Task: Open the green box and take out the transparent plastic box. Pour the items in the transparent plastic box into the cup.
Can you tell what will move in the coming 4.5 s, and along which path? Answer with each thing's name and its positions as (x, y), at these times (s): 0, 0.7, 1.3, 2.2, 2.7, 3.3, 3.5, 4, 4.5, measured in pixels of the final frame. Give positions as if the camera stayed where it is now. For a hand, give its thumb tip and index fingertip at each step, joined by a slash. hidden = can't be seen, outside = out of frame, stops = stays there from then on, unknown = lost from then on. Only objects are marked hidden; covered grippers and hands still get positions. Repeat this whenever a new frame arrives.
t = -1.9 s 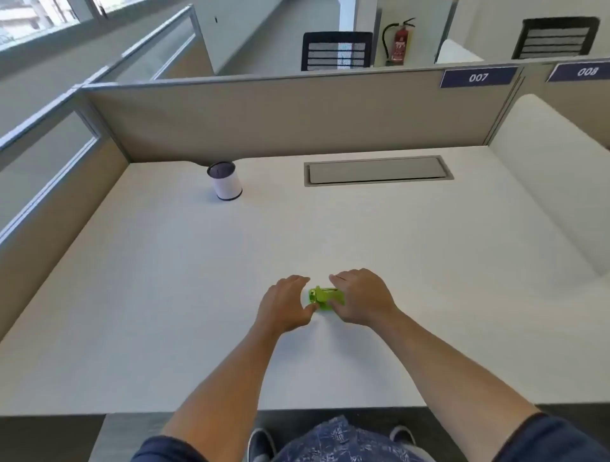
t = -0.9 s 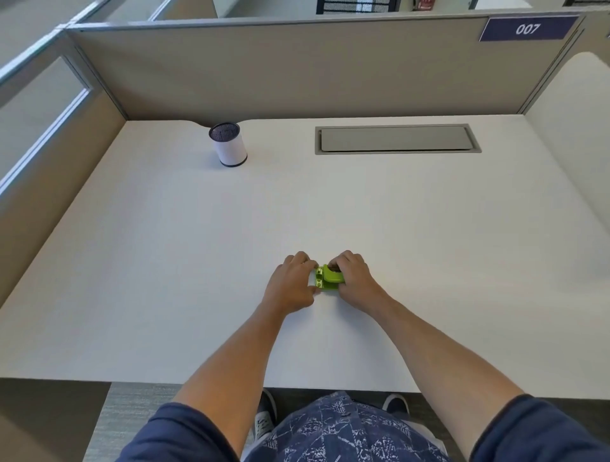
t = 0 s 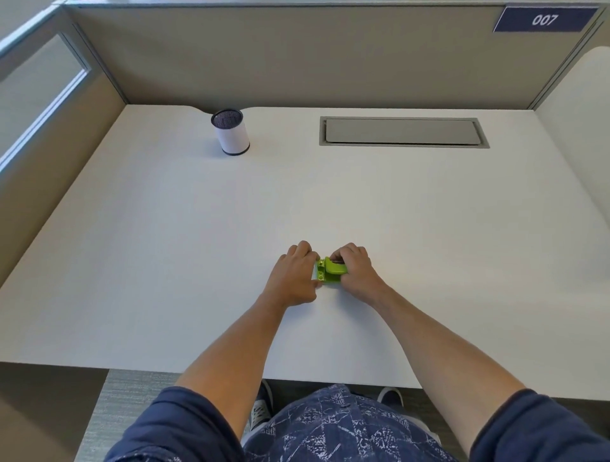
green plastic box top (hole punch): (333, 270) (334, 267) (338, 259) (378, 247) (378, 240) (379, 249) (381, 251) stops
transparent plastic box: hidden (316, 272) (331, 275) stops
right hand: (347, 274)/(334, 264) (352, 272)/(335, 260) (349, 266)/(339, 254) (375, 256)/(372, 245) (386, 242)/(378, 232) (407, 264)/(397, 237) (396, 260)/(388, 233) (358, 251)/(378, 234) (342, 284)/(343, 262)

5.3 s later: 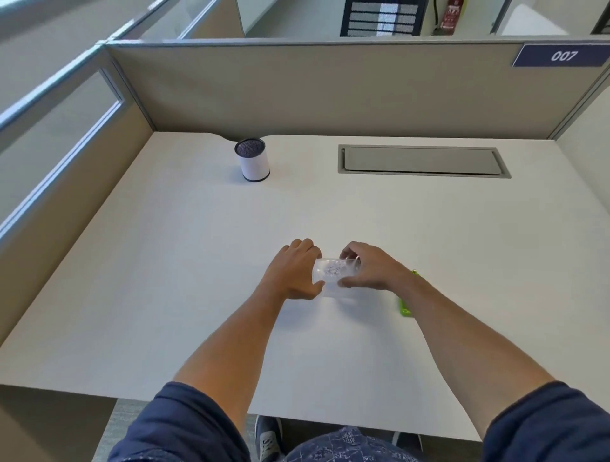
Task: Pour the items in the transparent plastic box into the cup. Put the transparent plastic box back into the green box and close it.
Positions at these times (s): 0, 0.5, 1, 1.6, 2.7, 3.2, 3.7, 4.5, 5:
transparent plastic box: (335, 271) (301, 217) (273, 174) (256, 136) (248, 145) (249, 145) (263, 137) (312, 214) (336, 277)
left hand: (324, 282)/(318, 258) (287, 226)/(283, 205) (244, 175)/(237, 158) (262, 159)/(237, 148) (261, 154)/(243, 147) (261, 154)/(243, 147) (263, 154)/(243, 147) (302, 226)/(298, 199) (325, 292)/(321, 261)
right hand: (342, 284)/(344, 262) (322, 216)/(318, 213) (292, 174)/(290, 173) (277, 137)/(273, 139) (262, 135)/(254, 138) (263, 138)/(259, 144) (283, 134)/(279, 132) (327, 216)/(329, 211) (354, 282)/(357, 276)

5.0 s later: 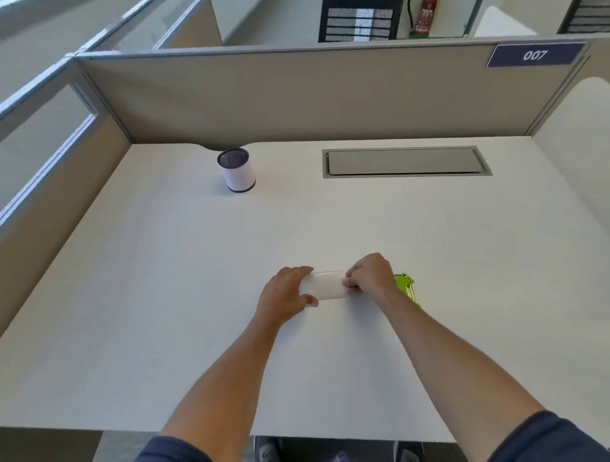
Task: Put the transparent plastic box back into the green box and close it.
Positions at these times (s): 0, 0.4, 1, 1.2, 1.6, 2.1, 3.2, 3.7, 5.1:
green plastic box top (hole punch): (406, 287) (406, 287) (406, 287) (402, 307) (391, 300) (340, 305) (333, 310) (332, 310) (342, 303)
transparent plastic box: (326, 285) (340, 303) (342, 305) (342, 304) (342, 305) (318, 306) (314, 306) (313, 306) hidden
left hand: (315, 301)/(309, 269) (330, 320)/(325, 286) (334, 323)/(327, 287) (332, 320)/(327, 287) (332, 320)/(327, 288) (333, 322)/(318, 276) (328, 320)/(319, 276) (329, 319)/(323, 286) (326, 321)/(321, 298)
right hand: (345, 289)/(347, 282) (373, 306)/(370, 303) (381, 283)/(407, 273) (398, 297)/(407, 288) (390, 296)/(397, 281) (346, 308)/(335, 291) (334, 313)/(336, 307) (337, 313)/(328, 296) (356, 319)/(349, 291)

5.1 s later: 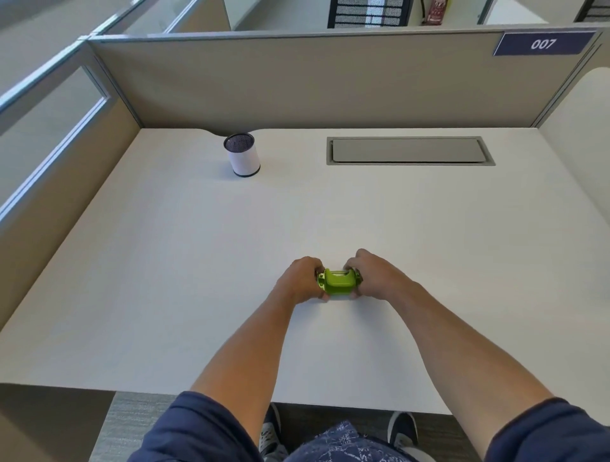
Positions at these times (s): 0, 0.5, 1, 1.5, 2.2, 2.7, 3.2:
green plastic box top (hole punch): (339, 281) (342, 281) (335, 275) (333, 264) (343, 270) (350, 277) (349, 280)
left hand: (324, 300)/(321, 278) (315, 284)/(320, 276) (305, 274)/(316, 267) (306, 275)/(313, 268) (326, 281)/(328, 259) (332, 291)/(342, 268) (336, 286)/(326, 255)
right hand: (353, 298)/(347, 272) (362, 291)/(355, 270) (361, 276)/(352, 272) (359, 268)/(354, 258) (362, 279)/(362, 276) (369, 284)/(371, 286) (363, 274)/(364, 260)

